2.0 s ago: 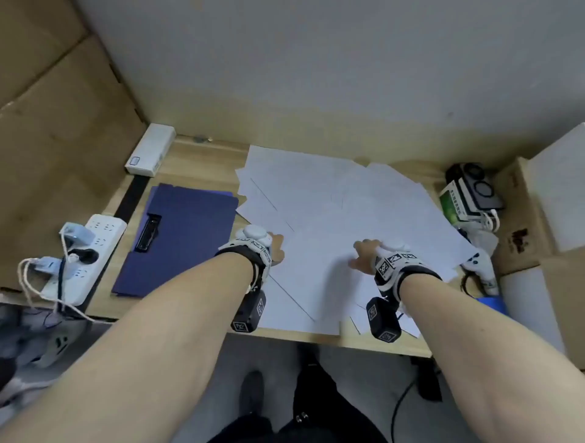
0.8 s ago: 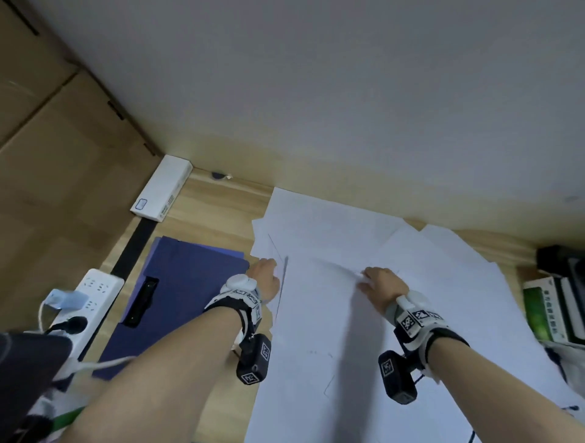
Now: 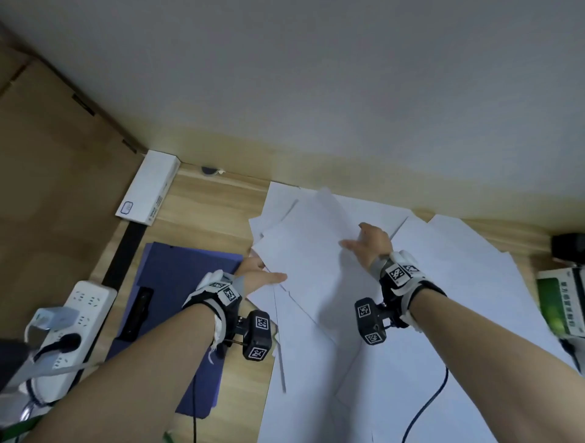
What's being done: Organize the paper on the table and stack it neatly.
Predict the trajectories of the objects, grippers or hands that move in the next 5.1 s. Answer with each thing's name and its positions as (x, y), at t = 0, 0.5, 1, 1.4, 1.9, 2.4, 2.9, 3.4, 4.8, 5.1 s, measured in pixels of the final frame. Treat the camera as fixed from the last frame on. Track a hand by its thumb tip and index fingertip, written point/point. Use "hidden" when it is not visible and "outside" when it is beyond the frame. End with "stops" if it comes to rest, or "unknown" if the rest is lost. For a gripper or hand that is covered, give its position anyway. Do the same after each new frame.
first stack of white paper: (311, 265) (325, 258) (328, 266) (340, 326) (334, 346) (327, 291) (365, 304) (361, 282) (345, 323) (367, 315)
left hand: (287, 275)/(281, 265) (262, 264)/(260, 261) (238, 266)/(242, 267) (299, 316)/(286, 316) (320, 368)/(308, 356) (291, 308)/(283, 313) (257, 289)/(265, 297) (329, 273)/(321, 259) (317, 327)/(312, 314) (335, 331)/(330, 318)
right hand: (342, 239)/(354, 231) (401, 196)/(413, 216) (411, 255)/(415, 271) (377, 329)/(389, 336) (358, 355)/(360, 353) (418, 362)/(425, 343) (459, 300)/(470, 306) (393, 276)/(402, 263) (364, 329)/(373, 317) (396, 315)/(397, 298)

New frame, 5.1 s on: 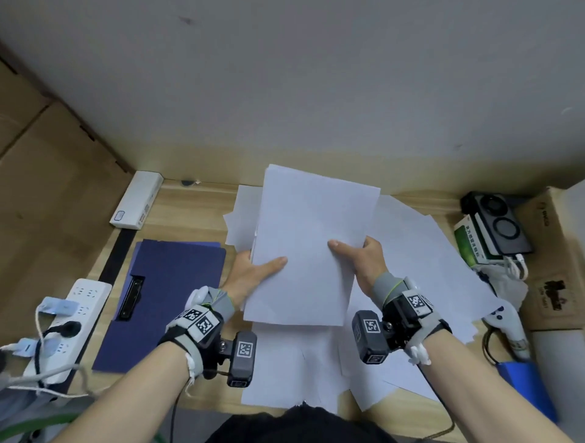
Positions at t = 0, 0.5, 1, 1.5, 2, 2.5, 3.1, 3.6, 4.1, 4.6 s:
first stack of white paper: (309, 248) (309, 254) (324, 260) (289, 266) (294, 270) (306, 255) (329, 245) (320, 209) (326, 263) (303, 276)
left hand: (285, 260)/(281, 252) (289, 256)/(282, 247) (301, 265)/(300, 263) (266, 266)/(265, 269) (274, 269)/(269, 273) (288, 256)/(289, 257) (283, 246)/(280, 241) (288, 231)/(286, 220) (305, 275)/(300, 263) (273, 274)/(270, 283)
right hand: (329, 245)/(333, 239) (334, 254)/(337, 244) (350, 254)/(350, 252) (377, 291)/(373, 277) (414, 274)/(421, 281) (404, 250)/(401, 249) (385, 229)/(386, 227) (358, 214)/(363, 203) (351, 254)/(355, 250) (390, 313)/(424, 310)

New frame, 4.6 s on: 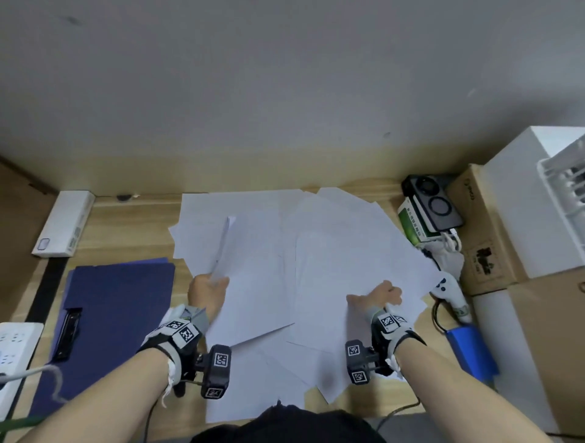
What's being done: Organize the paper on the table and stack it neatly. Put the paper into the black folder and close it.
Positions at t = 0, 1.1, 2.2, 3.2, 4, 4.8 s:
first stack of white paper: (256, 279) (273, 248) (228, 278) (229, 319) (231, 344) (224, 334)
dark navy-black clip folder: (110, 331) (110, 331) (110, 331) (110, 331) (110, 332) (108, 343)
left hand: (225, 281)/(221, 292) (229, 259)/(226, 255) (204, 291)/(199, 278) (155, 354)/(155, 340) (163, 373)/(137, 337) (151, 400)/(117, 364)
right hand: (347, 300)/(378, 293) (339, 251)/(345, 249) (252, 272)/(256, 256) (244, 318)/(251, 315) (243, 342)/(255, 338) (238, 329)/(251, 324)

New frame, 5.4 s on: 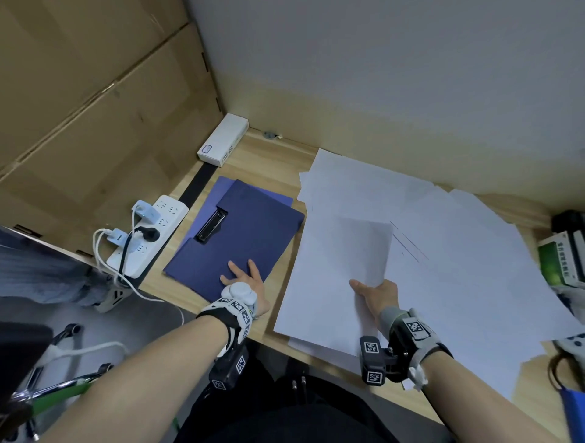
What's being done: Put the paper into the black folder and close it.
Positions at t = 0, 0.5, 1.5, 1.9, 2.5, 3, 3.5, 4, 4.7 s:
first stack of white paper: (335, 281) (328, 271) (282, 240) (287, 245) (277, 238) (274, 240) (268, 243) (341, 277) (367, 299)
dark navy-black clip folder: (236, 242) (246, 233) (228, 222) (234, 226) (228, 221) (228, 221) (230, 227) (294, 259) (323, 276)
left hand: (256, 292)/(247, 259) (252, 267)/(265, 234) (234, 219)/(219, 223) (249, 222)/(231, 226) (228, 228)/(225, 229) (240, 219)/(228, 223) (240, 219)/(226, 224) (275, 236)/(273, 238) (271, 191)/(274, 212)
right hand: (352, 281)/(362, 283) (345, 272)/(354, 272) (296, 238)/(306, 242) (299, 244)/(308, 246) (291, 237)/(299, 240) (288, 239)/(297, 243) (307, 239)/(323, 239) (366, 284)/(370, 282) (395, 311)/(410, 319)

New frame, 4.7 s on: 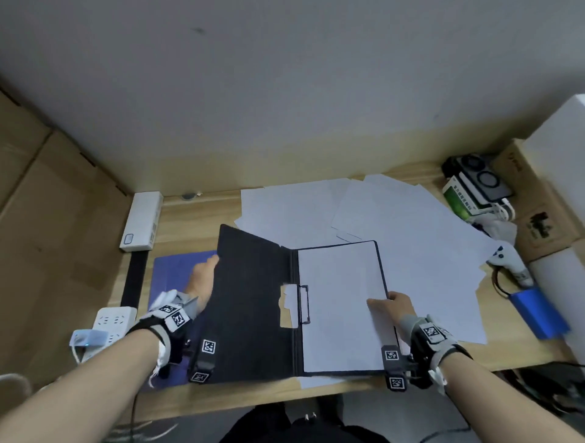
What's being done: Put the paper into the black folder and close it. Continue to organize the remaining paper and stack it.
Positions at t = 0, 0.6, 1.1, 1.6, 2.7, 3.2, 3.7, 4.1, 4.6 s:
dark navy-black clip folder: (297, 311) (337, 310) (300, 289) (234, 272) (197, 237) (198, 233) stops
light blue-purple folder: (183, 306) (192, 313) (200, 344) (214, 369) (214, 369) (220, 381) (206, 320) (200, 316) (200, 316)
second bunch of white paper: hidden hidden hidden hidden hidden hidden hidden (313, 282) (339, 285)
left hand: (214, 257)/(226, 276) (258, 294)/(250, 286) (223, 332)/(215, 338) (192, 308)/(192, 308) (153, 272)/(143, 272) (181, 331)/(172, 341) (166, 280)/(159, 280) (221, 255)/(222, 245) (307, 282)/(306, 275)
right hand: (370, 306)/(383, 306) (368, 298)/(367, 300) (333, 281)/(331, 275) (263, 259)/(258, 256) (237, 280)/(237, 267) (242, 327)/(251, 320) (244, 277)/(247, 263) (299, 272)/(297, 264) (365, 280)/(375, 262)

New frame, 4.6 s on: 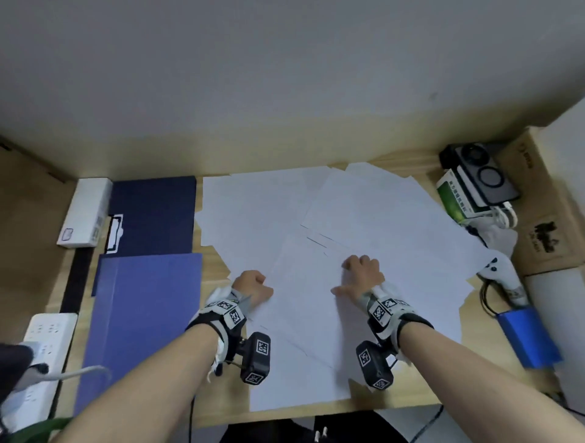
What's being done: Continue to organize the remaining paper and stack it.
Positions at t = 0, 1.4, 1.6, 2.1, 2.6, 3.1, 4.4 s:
second bunch of white paper: (302, 297) (273, 270) (265, 275) (283, 225) (369, 317) (370, 305) (309, 288)
left hand: (267, 291)/(268, 282) (238, 288)/(231, 273) (234, 295)/(230, 284) (235, 243)/(237, 234) (316, 305)/(300, 278) (323, 304)/(316, 303) (233, 303)/(221, 298)
right hand: (334, 291)/(348, 268) (369, 291)/(373, 264) (369, 286)/(365, 276) (413, 287)/(416, 289) (444, 323)/(455, 316) (415, 304)/(419, 308) (403, 287)/(408, 289)

